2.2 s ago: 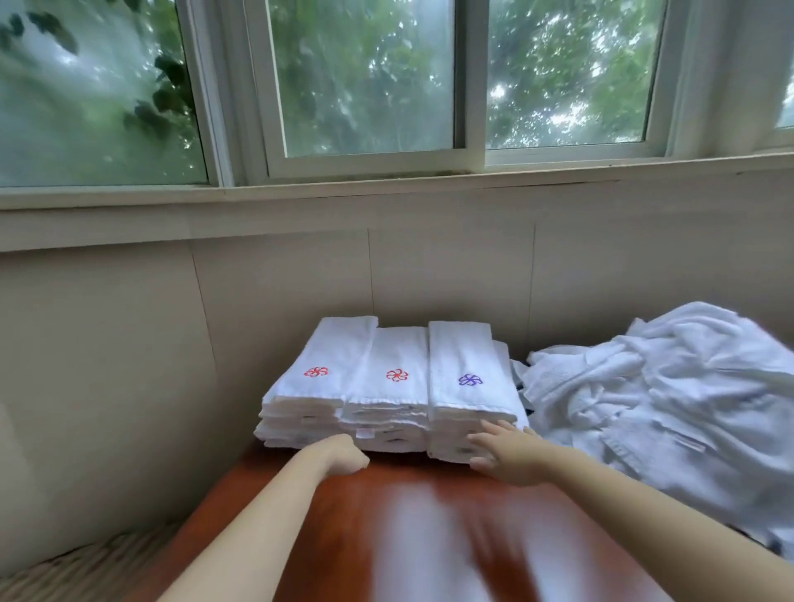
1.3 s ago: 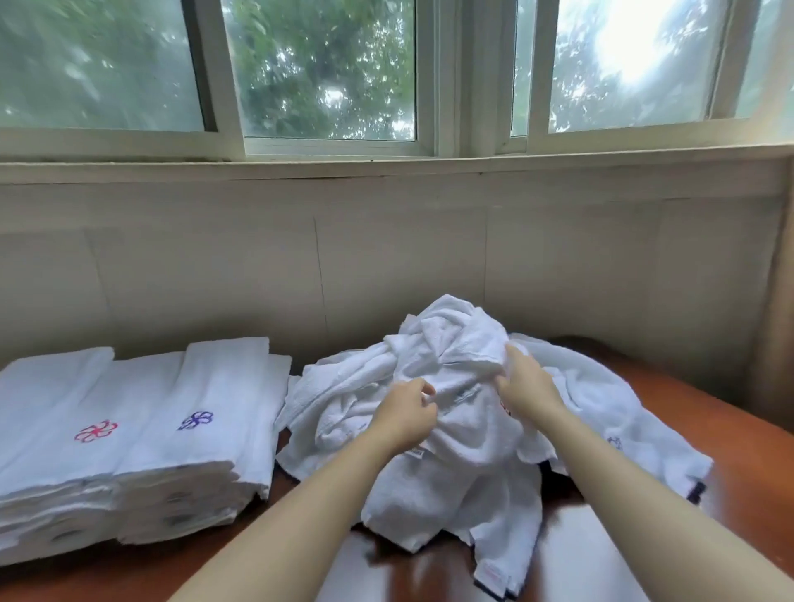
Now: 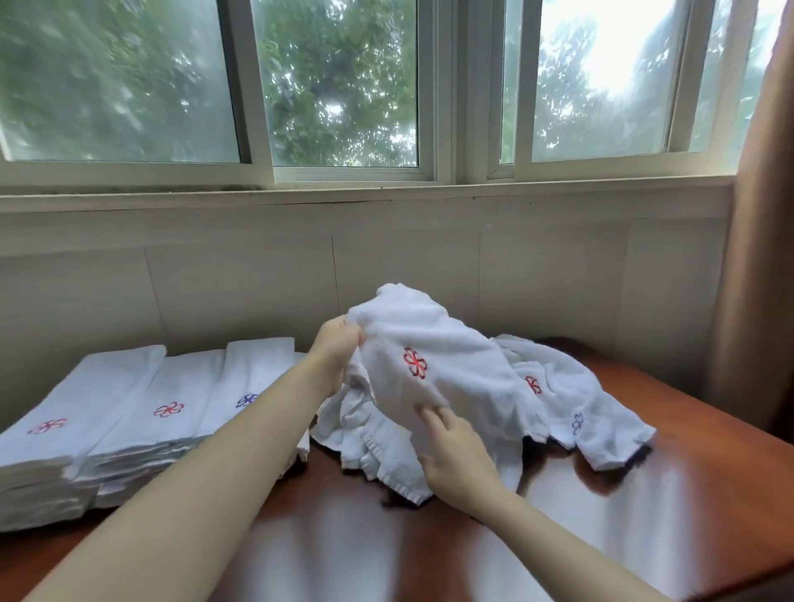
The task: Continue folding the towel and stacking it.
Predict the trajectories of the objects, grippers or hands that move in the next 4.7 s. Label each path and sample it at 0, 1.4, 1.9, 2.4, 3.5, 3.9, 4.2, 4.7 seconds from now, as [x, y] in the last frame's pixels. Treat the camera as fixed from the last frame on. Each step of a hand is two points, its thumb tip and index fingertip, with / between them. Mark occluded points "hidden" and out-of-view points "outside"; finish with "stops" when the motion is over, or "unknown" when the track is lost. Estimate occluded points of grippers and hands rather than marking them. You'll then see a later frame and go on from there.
white towel with red flower emblem: [434, 372] [62, 264] outside outside outside outside outside outside
white towel with purple flower emblem: hidden [341, 425] [349, 432] [379, 436] [385, 383] stops
left hand: [352, 345]/[366, 335] outside outside [226, 545]/[238, 521] [364, 354]/[374, 347] outside/[176, 529] [76, 576]/[45, 565] outside
right hand: [420, 448]/[421, 399] [125, 460]/[100, 468] [275, 479]/[270, 486] [348, 517]/[369, 443] [472, 395]/[471, 366] [270, 588]/[297, 576] [275, 581]/[265, 563] [341, 500]/[338, 497]

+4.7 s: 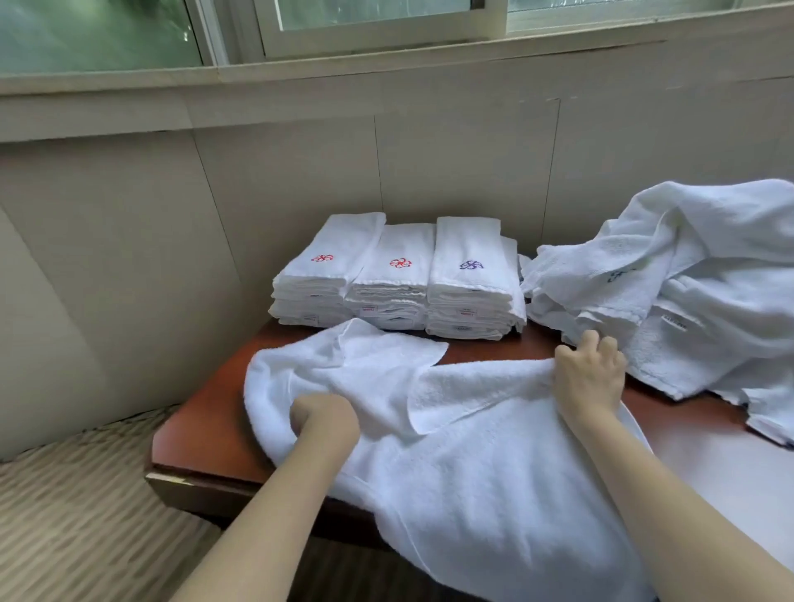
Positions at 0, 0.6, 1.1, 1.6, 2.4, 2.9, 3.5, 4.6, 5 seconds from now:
white towel with red flower emblem: [453, 453] [444, 447] [457, 431] [439, 429] [429, 423] [436, 425] [425, 409] [416, 403] [399, 406]
left hand: [328, 423]/[328, 420] [377, 357]/[377, 357] [277, 381]/[226, 391] [314, 385]/[301, 370] [152, 473]/[195, 438] [185, 418]/[202, 423] [229, 398]/[223, 391] [222, 382]/[213, 377] [503, 400]/[500, 400]
right hand: [580, 369]/[573, 367] [491, 424]/[504, 398] [562, 374]/[552, 366] [455, 415]/[445, 390] [455, 440]/[448, 436] [446, 502]/[464, 507] [481, 409]/[497, 419] [466, 394]/[481, 397] [562, 415]/[589, 419]

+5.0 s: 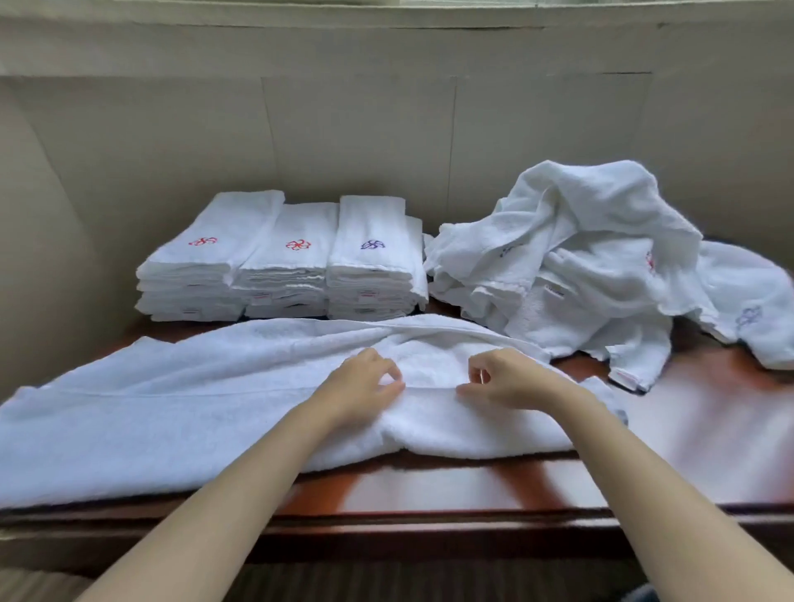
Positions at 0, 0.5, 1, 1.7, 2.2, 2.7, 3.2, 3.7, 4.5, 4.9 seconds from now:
white towel with red flower emblem: [310, 397] [350, 397] [380, 409] [399, 415] [393, 397] [390, 403] [357, 394] [377, 393] [364, 388] [363, 393]
left hand: [407, 380]/[405, 380] [509, 370]/[492, 377] [448, 355]/[450, 357] [401, 331]/[409, 333] [418, 360]/[415, 344] [432, 400]/[426, 396] [401, 383]/[381, 385] [251, 387]/[217, 401] [80, 397]/[37, 405] [31, 415]/outside
right hand: [462, 388]/[486, 389] [609, 421]/[602, 417] [635, 422]/[638, 429] [586, 348]/[583, 350] [560, 317]/[563, 300] [626, 396]/[650, 399] [628, 374]/[625, 372] [451, 354]/[450, 354] [356, 370]/[369, 373] [359, 367]/[368, 379]

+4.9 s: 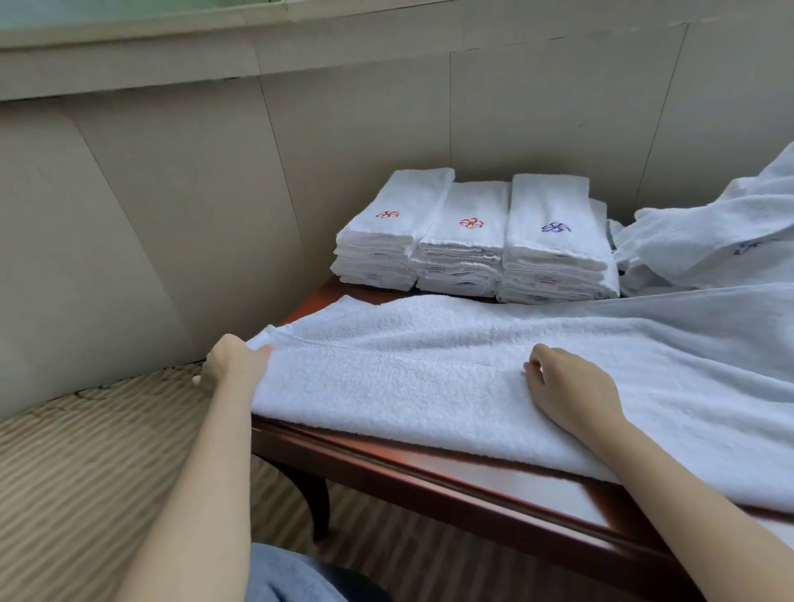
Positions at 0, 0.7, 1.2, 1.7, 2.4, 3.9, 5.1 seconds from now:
white towel with red flower emblem: [533, 385] [509, 387] [503, 370] [502, 392] [530, 415] [572, 416] [531, 407]
left hand: [263, 343]/[240, 355] [339, 304]/[348, 285] [300, 277]/[301, 268] [242, 340]/[255, 337] [217, 365]/[217, 371] [745, 431]/[719, 382] [388, 348]/[366, 333]
right hand: [532, 356]/[540, 371] [628, 312]/[623, 294] [701, 305]/[691, 294] [742, 354]/[724, 342] outside outside [486, 395]/[482, 366]

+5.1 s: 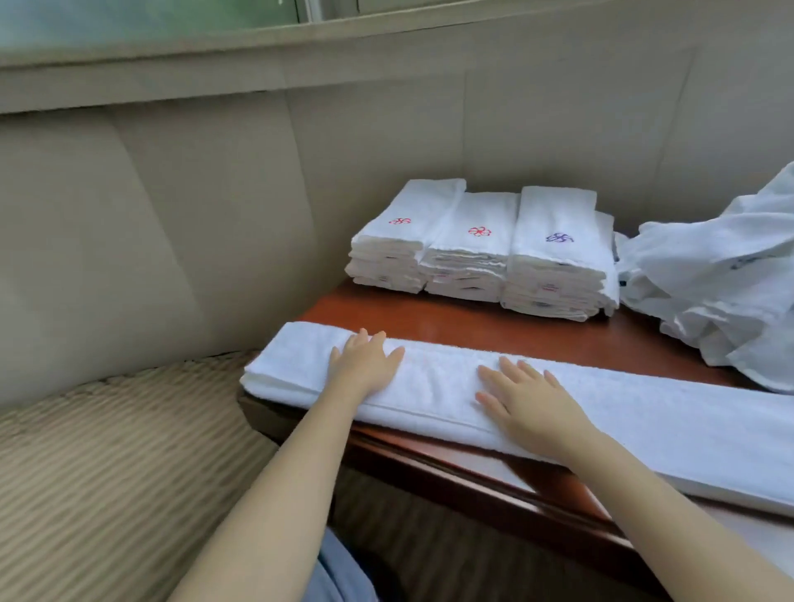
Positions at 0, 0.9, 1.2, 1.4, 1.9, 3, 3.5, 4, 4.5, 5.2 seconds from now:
white towel with red flower emblem: [521, 403] [496, 405] [494, 405] [501, 406] [556, 407] [591, 384] [592, 387] [590, 388] [590, 388] [571, 426]
left hand: [390, 345]/[371, 331] [234, 375]/[240, 375] [257, 375]/[249, 389] [282, 339]/[276, 324] [579, 405]/[582, 405] [469, 335]/[446, 319] [525, 335]/[504, 319] [559, 346]/[530, 321] [521, 337]/[505, 312] [460, 318]/[444, 321]
right hand: [479, 390]/[477, 365] [448, 418]/[455, 424] [447, 428]/[447, 437] [446, 398]/[437, 408] [558, 387]/[552, 377] [748, 420]/[732, 399] [776, 439]/[749, 406] [781, 420]/outside [682, 403]/[732, 373] [667, 442]/[739, 480]

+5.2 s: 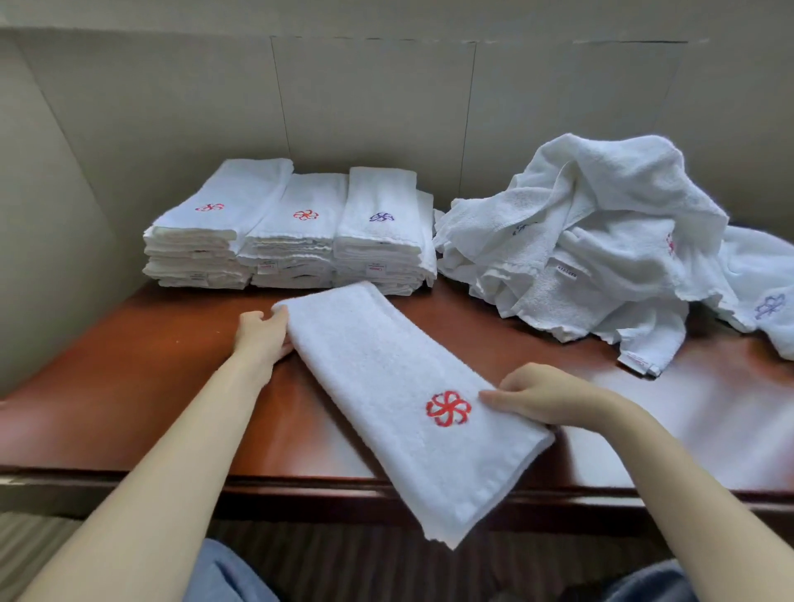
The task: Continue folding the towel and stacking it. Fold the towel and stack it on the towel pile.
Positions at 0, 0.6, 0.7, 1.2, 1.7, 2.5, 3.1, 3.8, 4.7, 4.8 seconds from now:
white towel with red flower emblem: [403, 397] [403, 398] [403, 386] [307, 162] [285, 150] [313, 207] [307, 179] stops
white towel with purple flower emblem: [511, 233] [511, 233] [511, 233] [511, 233] [511, 233] [511, 233] [511, 233] [511, 233] [497, 222] [481, 202]
left hand: [290, 310]/[277, 315] [354, 292]/[323, 245] [362, 272]/[324, 209] [266, 86]/[251, 49] [255, 35]/[241, 28] [296, 175]/[282, 153] [292, 223]/[271, 204] [439, 243]/[424, 225] [545, 111]/[552, 110] [549, 65]/[554, 54]
right hand: [475, 392]/[523, 410] [439, 348]/[447, 337] [428, 304]/[429, 302] [374, 76]/[371, 69] [335, 44]/[325, 48] [352, 184]/[337, 160] [299, 229]/[322, 216] [545, 237]/[542, 234] [561, 174]/[551, 132] [564, 154]/[557, 152]

